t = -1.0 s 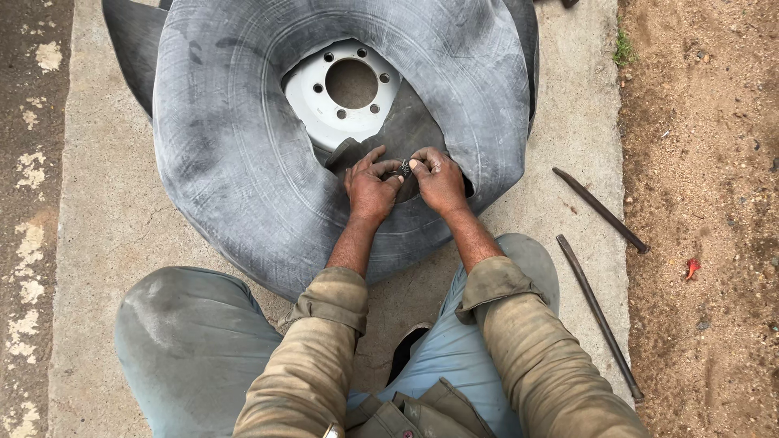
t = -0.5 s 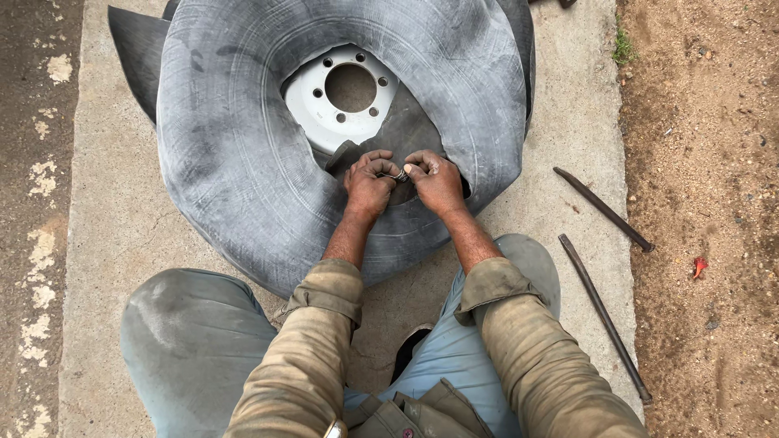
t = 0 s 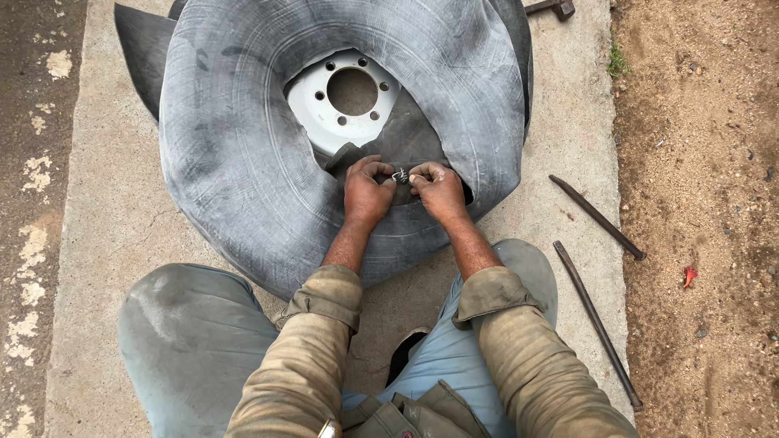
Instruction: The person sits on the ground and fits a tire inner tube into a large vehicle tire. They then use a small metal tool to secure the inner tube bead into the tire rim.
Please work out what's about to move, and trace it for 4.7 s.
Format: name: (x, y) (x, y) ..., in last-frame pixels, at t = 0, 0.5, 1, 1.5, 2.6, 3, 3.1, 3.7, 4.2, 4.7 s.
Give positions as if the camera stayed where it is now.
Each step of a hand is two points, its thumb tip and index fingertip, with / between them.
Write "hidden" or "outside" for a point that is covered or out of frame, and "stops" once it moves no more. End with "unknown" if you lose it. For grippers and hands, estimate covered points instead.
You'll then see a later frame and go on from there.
left hand: (391, 182)/(390, 171) (394, 182)/(394, 171) (406, 179)/(401, 183) (404, 186)/(400, 180) (405, 184)/(396, 184) (401, 176)/(393, 183) (399, 183)/(393, 188) (400, 183)/(390, 155) (399, 184)/(396, 164) (396, 175)/(398, 172)
right hand: (411, 178)/(410, 175) (412, 179)/(409, 159) (413, 176)/(412, 171) (413, 175)/(411, 171) (413, 174)/(411, 169) (412, 173)/(409, 169) (412, 173)/(410, 167) (409, 171)/(409, 179) stops

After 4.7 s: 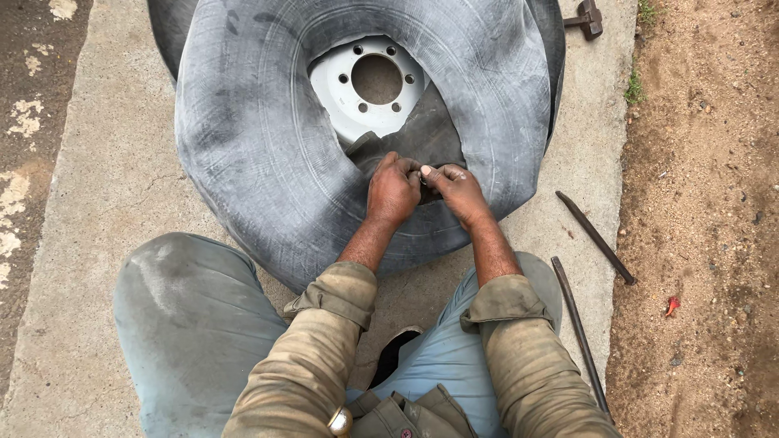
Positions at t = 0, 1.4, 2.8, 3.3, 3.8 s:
small metal valve tool: (420, 176) (414, 199) (424, 191) (424, 191) (423, 179)
left hand: (414, 173)/(416, 171) (415, 171)/(410, 175) (416, 193)/(419, 184) (418, 188)/(421, 183) (412, 195)/(413, 179)
right hand: (427, 175)/(428, 183) (427, 216)/(430, 215) (435, 178)/(436, 171) (432, 185)/(431, 179) (435, 178)/(430, 160)

